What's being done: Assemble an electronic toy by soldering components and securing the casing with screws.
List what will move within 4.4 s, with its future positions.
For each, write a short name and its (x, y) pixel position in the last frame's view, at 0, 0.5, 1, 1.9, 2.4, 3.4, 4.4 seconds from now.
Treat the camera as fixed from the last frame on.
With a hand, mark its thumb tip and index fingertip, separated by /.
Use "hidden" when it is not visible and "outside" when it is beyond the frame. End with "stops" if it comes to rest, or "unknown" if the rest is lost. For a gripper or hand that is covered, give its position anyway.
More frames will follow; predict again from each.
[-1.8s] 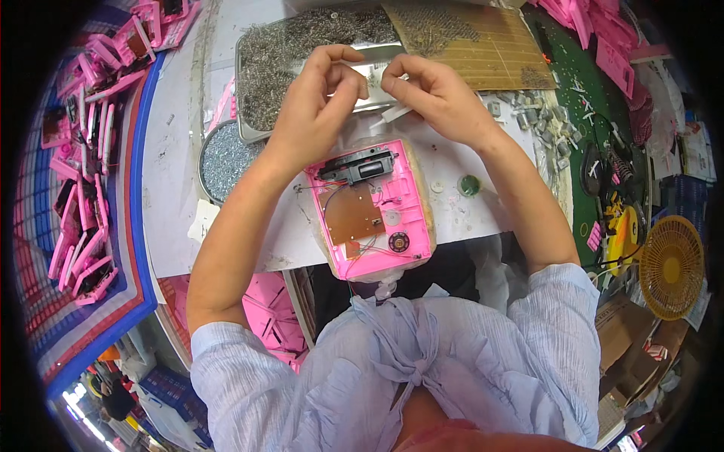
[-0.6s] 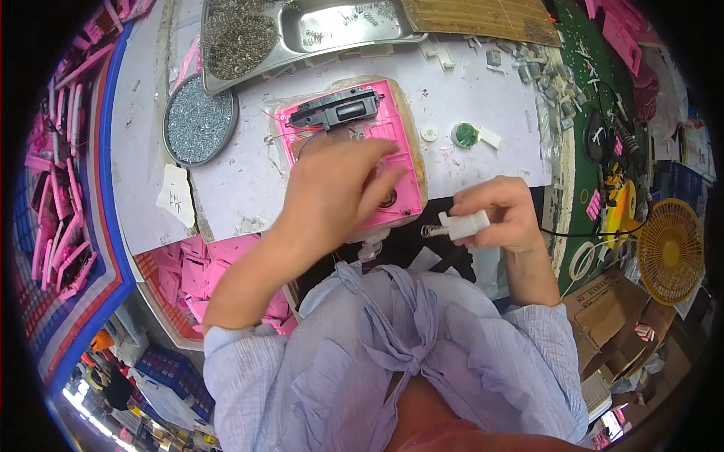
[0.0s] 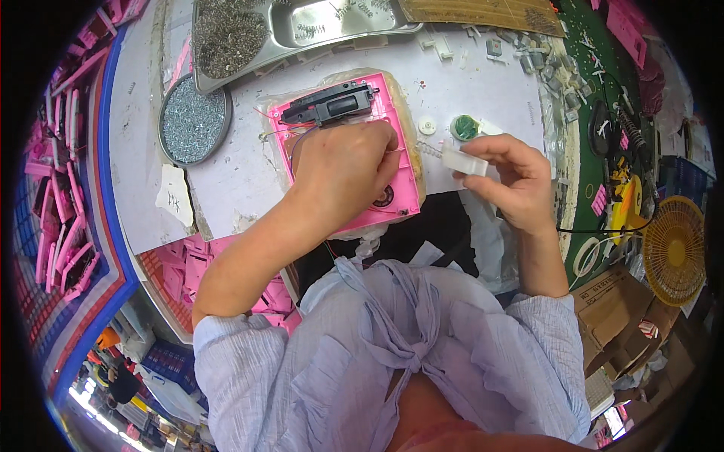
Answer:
white plastic button: (465, 162) (413, 160) (384, 160) stops
small metal spring: (430, 149) (386, 161) (365, 162) hidden hidden hidden hidden
grey plastic button: hidden hidden hidden (559, 84) (464, 121) (530, 138) (474, 129)
left hand: (390, 155)/(381, 147) (337, 160)/(333, 153) (345, 161)/(335, 156) (335, 167)/(331, 168) (428, 152)/(412, 129) (483, 3)/outside (382, 189)/(387, 178)
right hand: (462, 183)/(461, 149) (433, 171)/(424, 147) (411, 172)/(399, 154) (550, 87)/(561, 71) (459, 146)/(465, 107) (516, 159)/(526, 113) (474, 153)/(461, 117)

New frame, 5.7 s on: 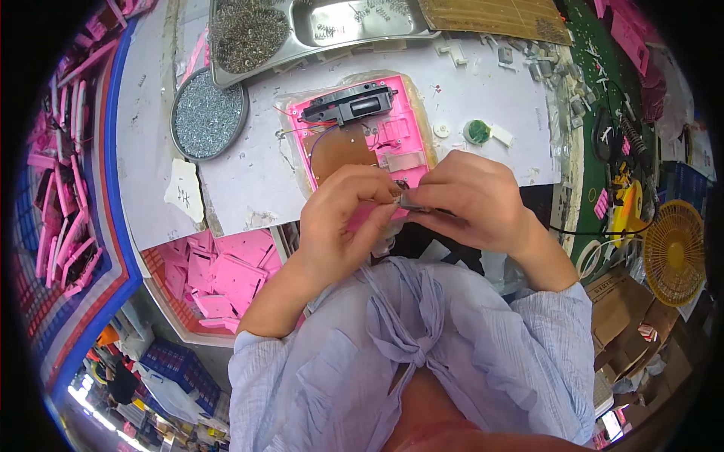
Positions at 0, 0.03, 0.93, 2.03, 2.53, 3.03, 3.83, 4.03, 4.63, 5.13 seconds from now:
grey plastic button: (412, 201) (412, 201) (454, 117) (401, 128) hidden hidden hidden hidden hidden hidden
left hand: (390, 208)/(385, 196) (389, 208)/(385, 197) (400, 164)/(402, 151) (335, 172)/(334, 156) (335, 176)/(331, 157) (321, 172)/(316, 164) (298, 166)/(283, 158) (299, 166)/(283, 158) (287, 160)/(262, 144) (378, 149)/(381, 126)
right hand: (420, 215)/(416, 195) (419, 215)/(416, 197) (454, 132)/(463, 108) (412, 132)/(409, 117) (362, 140)/(339, 130) (351, 144)/(327, 139) (368, 133)/(365, 123) (349, 135)/(340, 126) (383, 146)/(372, 133) (403, 158)/(395, 142)

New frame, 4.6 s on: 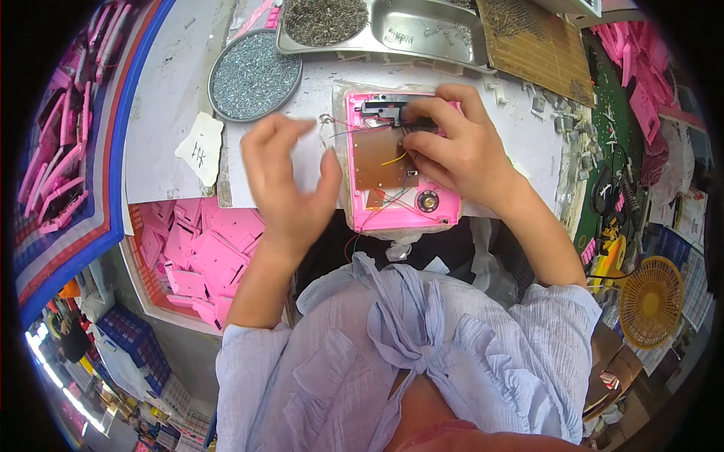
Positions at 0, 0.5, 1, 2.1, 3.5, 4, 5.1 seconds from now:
black soldering iron: hidden hidden hidden (518, 210) (522, 210) (515, 217) (507, 221)
left hand: (330, 145)/(316, 120) (419, 158)/(427, 138) (416, 152)/(416, 144) (426, 147)/(425, 139) (426, 147)/(428, 136) (425, 158)/(431, 148) (426, 157)/(426, 148)
right hand: (421, 157)/(418, 141) (438, 172)/(440, 155) (586, 201)/(594, 194) (511, 213)/(518, 196) (507, 212)/(522, 195) (499, 219)/(514, 203) (492, 224)/(506, 209)

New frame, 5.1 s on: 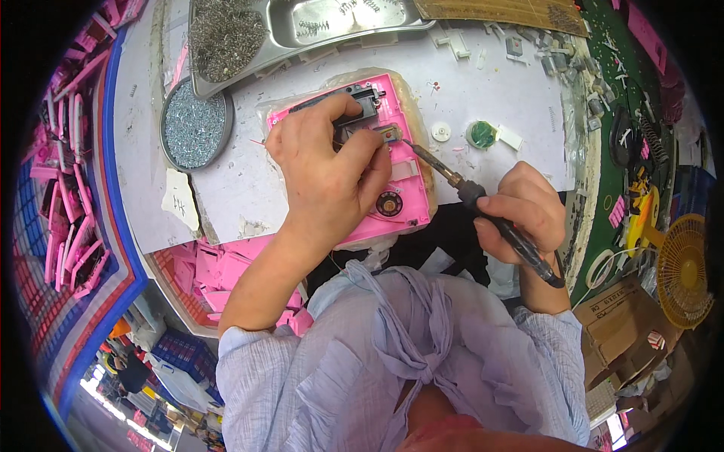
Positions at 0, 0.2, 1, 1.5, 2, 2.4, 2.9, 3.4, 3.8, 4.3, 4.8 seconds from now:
black soldering iron: (490, 210) (495, 211) (500, 212) (510, 204) (492, 175) (377, 84) (382, 96) (387, 134) (460, 155) (435, 189) (436, 187)
left hand: (380, 153)/(374, 144) (380, 152)/(374, 145) (378, 153)/(376, 139) (315, 158)/(284, 105) (307, 155)/(300, 148) (329, 135)/(326, 127) (331, 135)/(332, 130) (342, 148)/(330, 143) (339, 144)/(328, 144) (335, 137)/(324, 137) (335, 136)/(323, 136)
right hand: (476, 213)/(482, 198) (482, 215)/(490, 199) (485, 214)/(497, 198) (496, 207)/(509, 192) (477, 187)/(491, 151) (349, 112)/(327, 53) (354, 126)/(333, 70) (371, 157)/(349, 130) (439, 172)/(451, 144) (421, 189)/(416, 172) (428, 184)/(414, 179)

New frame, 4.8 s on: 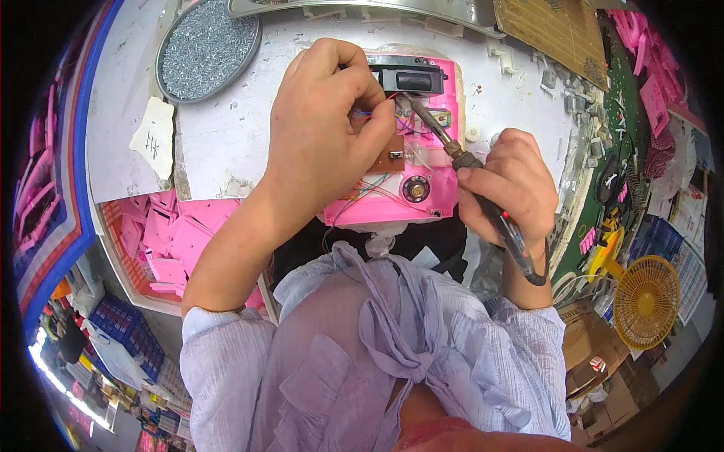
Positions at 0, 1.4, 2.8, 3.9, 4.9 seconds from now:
black soldering iron: (476, 183) (486, 172) (508, 192) (469, 128) (529, 231)
left hand: (379, 103)/(367, 99) (383, 104)/(370, 100) (380, 106)/(370, 102) (411, 145)/(409, 136) (394, 173)/(401, 163)
right hand: (461, 178)/(464, 170) (467, 167)/(471, 148) (486, 188)/(500, 170) (435, 141)/(461, 95) (516, 235)/(526, 213)

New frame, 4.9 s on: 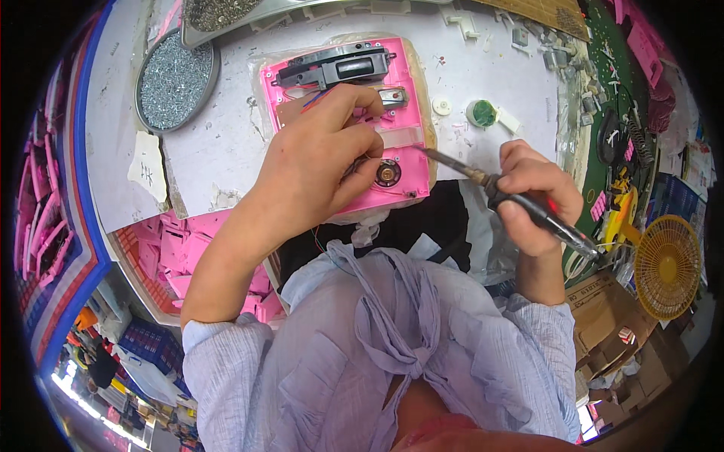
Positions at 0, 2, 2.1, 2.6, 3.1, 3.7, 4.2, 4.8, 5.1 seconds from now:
black soldering iron: (515, 200) (511, 199) (507, 199) (501, 197) (506, 197) (507, 204) (655, 247) hidden hidden
left hand: (365, 161)/(368, 150) (374, 164)/(382, 152) (373, 164)/(383, 152) (372, 163)/(385, 151) (373, 162)/(383, 152) (375, 166)/(374, 155) (332, 172)/(336, 161) (313, 171)/(311, 161) (327, 173)/(327, 165)
right hand: (502, 207)/(508, 180) (488, 206)/(492, 176) (482, 209)/(485, 181) (474, 203)/(473, 178) (480, 204)/(483, 180) (482, 210)/(486, 185) (661, 246)/(661, 248) (487, 185)/(504, 171) (381, 182)/(396, 173)

